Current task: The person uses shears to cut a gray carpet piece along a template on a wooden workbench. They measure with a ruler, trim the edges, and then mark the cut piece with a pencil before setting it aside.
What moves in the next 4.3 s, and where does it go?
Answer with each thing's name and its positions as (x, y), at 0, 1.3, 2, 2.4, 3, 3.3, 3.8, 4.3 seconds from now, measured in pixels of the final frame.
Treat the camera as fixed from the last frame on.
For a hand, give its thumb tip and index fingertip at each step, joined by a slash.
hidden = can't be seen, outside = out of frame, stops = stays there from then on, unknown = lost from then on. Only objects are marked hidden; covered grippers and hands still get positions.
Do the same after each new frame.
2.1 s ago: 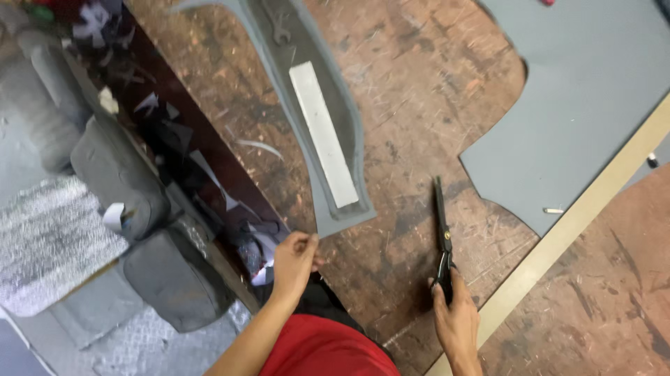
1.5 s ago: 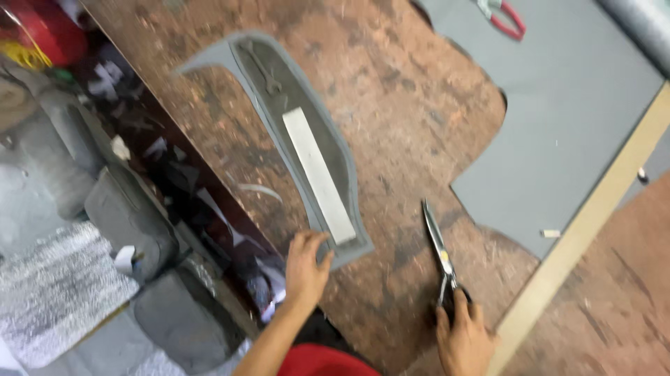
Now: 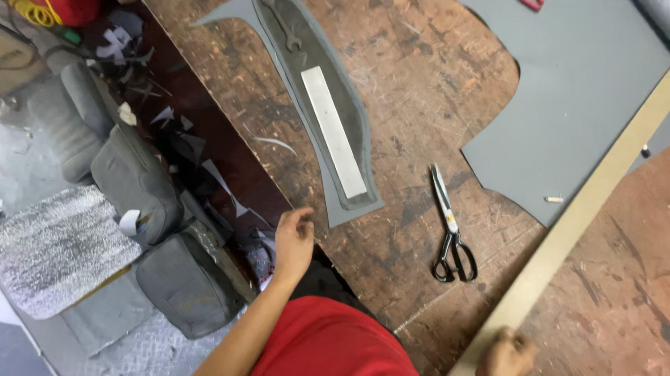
long wooden ruler: (565, 232) (305, 128) (306, 123) (304, 121) (304, 131) (307, 128) (304, 122) (305, 131)
left hand: (309, 224)/(310, 212) (286, 97)/(273, 78) (290, 102)/(276, 81) (288, 102)/(273, 81) stops
right hand: (506, 328)/(513, 333) (352, 252)/(364, 237) (344, 268)/(364, 234) (346, 267)/(363, 236) (345, 285)/(361, 252) (345, 286)/(363, 250) (347, 274)/(364, 240) (343, 280)/(361, 244)

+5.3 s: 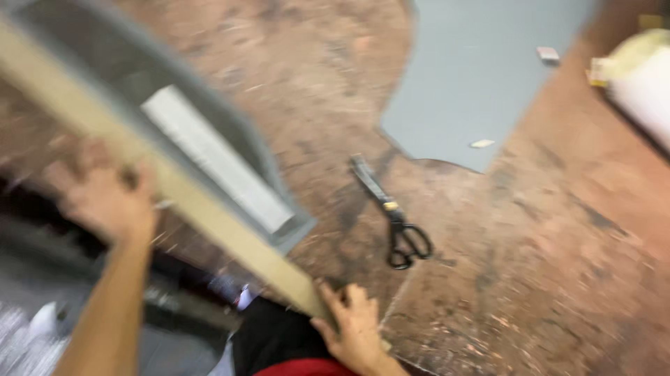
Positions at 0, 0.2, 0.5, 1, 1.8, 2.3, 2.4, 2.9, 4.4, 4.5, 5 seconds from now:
long wooden ruler: (173, 188) (192, 198) (206, 209) (200, 197) (196, 203) (191, 201) (192, 203) (191, 205) (194, 196) stops
left hand: (154, 160)/(110, 140) (155, 158)/(115, 140) (151, 167)/(121, 145) (146, 170)/(119, 141) (142, 166)/(108, 147) (146, 169)/(117, 146) (150, 169)/(119, 146) (144, 169)/(114, 147) (147, 167)/(126, 144) stops
right hand: (321, 321)/(327, 281) (362, 269)/(367, 259) (451, 188)/(459, 174) (334, 273)/(337, 243) (292, 311)/(305, 263) (297, 299)/(309, 278) (292, 303)/(306, 272) (290, 310)/(305, 272) (295, 305)/(301, 260) stops

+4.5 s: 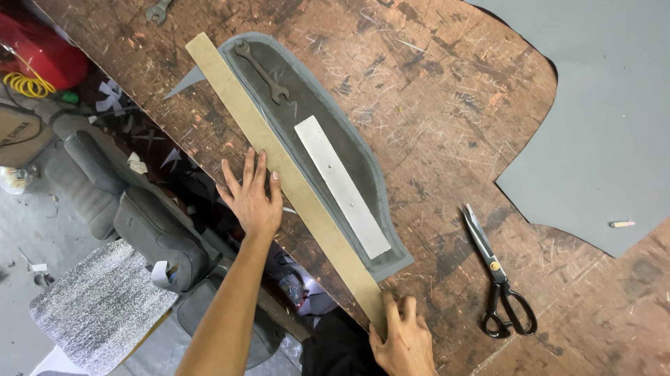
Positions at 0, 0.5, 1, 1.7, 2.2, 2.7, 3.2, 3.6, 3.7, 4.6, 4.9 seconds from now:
long wooden ruler: (307, 206) (305, 205) (304, 206) (305, 206) (303, 205) (307, 205) (289, 209) (317, 212) (317, 212) (283, 188) (280, 181)
small white chalk stick: (623, 223) (623, 223) (623, 223) (623, 223) (623, 223) (623, 223) (623, 223) outside (659, 216) (213, 73) (214, 66)
left hand: (275, 173)/(264, 151) (274, 175)/(262, 152) (275, 176)/(261, 153) (275, 178)/(262, 156) (274, 178)/(259, 155) (276, 178)/(263, 155) (297, 199)/(261, 158) (311, 214)/(268, 149) (312, 212)/(268, 147) (299, 223)/(262, 165) (299, 219)/(264, 163)
right hand: (371, 329)/(385, 286) (372, 331)/(384, 288) (370, 330)/(384, 290) (373, 331)/(386, 291) (373, 332)/(385, 292) (375, 332)/(388, 294) (472, 289)/(475, 286) (645, 219)/(664, 220) (646, 222)/(654, 217) (227, 76)/(225, 69) (229, 69)/(227, 64)

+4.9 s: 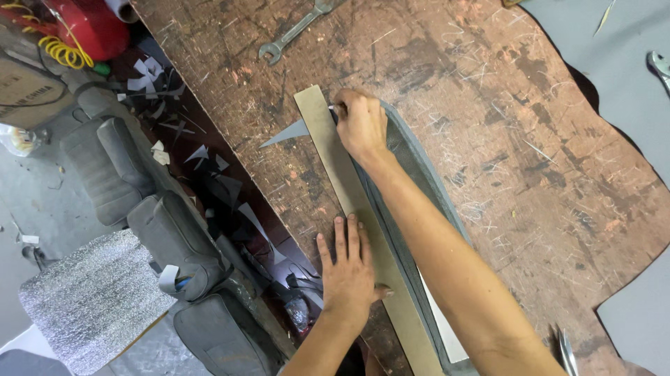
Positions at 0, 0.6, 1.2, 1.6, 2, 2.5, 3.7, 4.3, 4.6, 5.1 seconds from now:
black-handled shears: (565, 353) (565, 353) (565, 353) (565, 353) (565, 353) (579, 361) outside outside outside outside
long wooden ruler: (379, 254) (367, 251) (360, 252) (417, 274) (608, 243) (622, 248) stops
small white chalk stick: (333, 108) (413, 277) outside outside outside outside stops
left hand: (389, 297)/(358, 224) (388, 293)/(357, 221) (391, 304)/(354, 250) outside/(319, 350) outside outside/(425, 371) outside outside outside outside/(446, 372)
right hand: (340, 108)/(338, 102) (452, 374)/(449, 368) outside outside outside outside outside outside outside outside

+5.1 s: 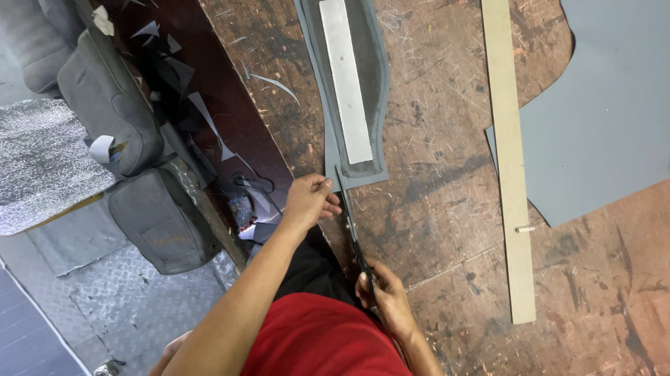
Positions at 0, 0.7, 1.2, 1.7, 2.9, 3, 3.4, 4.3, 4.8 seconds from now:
black-handled shears: (353, 232) (347, 214) (342, 194) (339, 175) (332, 133) (331, 115) (327, 99) (316, 70) (313, 63)
thin gray fabric strip with pointed end: (331, 159) (329, 152) (329, 145) (328, 133) (322, 112) (321, 107) (319, 104) (316, 108) (316, 111)
left hand: (330, 181)/(335, 187) (330, 188)/(334, 193) (329, 192)/(334, 199) (329, 191)/(333, 199) (331, 193)/(335, 202) (331, 193)/(335, 201) (331, 195)/(334, 203) (332, 196)/(335, 204) (337, 205)/(338, 214)
right hand: (360, 272)/(356, 259) (354, 248)/(349, 237) (353, 235)/(348, 224) (351, 210)/(345, 204) (342, 155)/(339, 152) (341, 148)/(339, 146) (335, 125)/(333, 128) (323, 82)/(324, 90) (320, 68)/(318, 76)

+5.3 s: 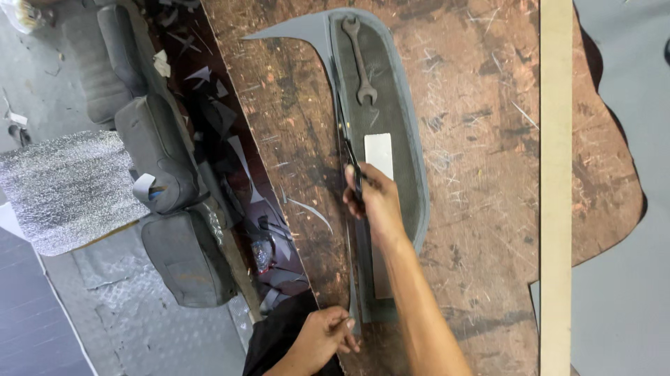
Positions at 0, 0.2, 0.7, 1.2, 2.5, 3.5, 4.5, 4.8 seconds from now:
black-handled shears: (345, 133) (343, 134) (340, 113) (337, 84) (478, 334) (474, 333) (478, 304) (465, 268)
left hand: (352, 324)/(351, 333) (351, 326)/(350, 333) (351, 335)/(349, 342) (352, 335)/(350, 339) (347, 332)/(351, 302) (349, 343)/(363, 316) (370, 291)/(380, 265) (415, 161)/(416, 132)
right hand: (349, 176)/(349, 173) (345, 170)/(345, 169) (343, 146)/(339, 152) (337, 120)/(333, 127) outside/(481, 364) (456, 375)/(478, 362) (464, 353)/(476, 330) (467, 317)/(462, 294)

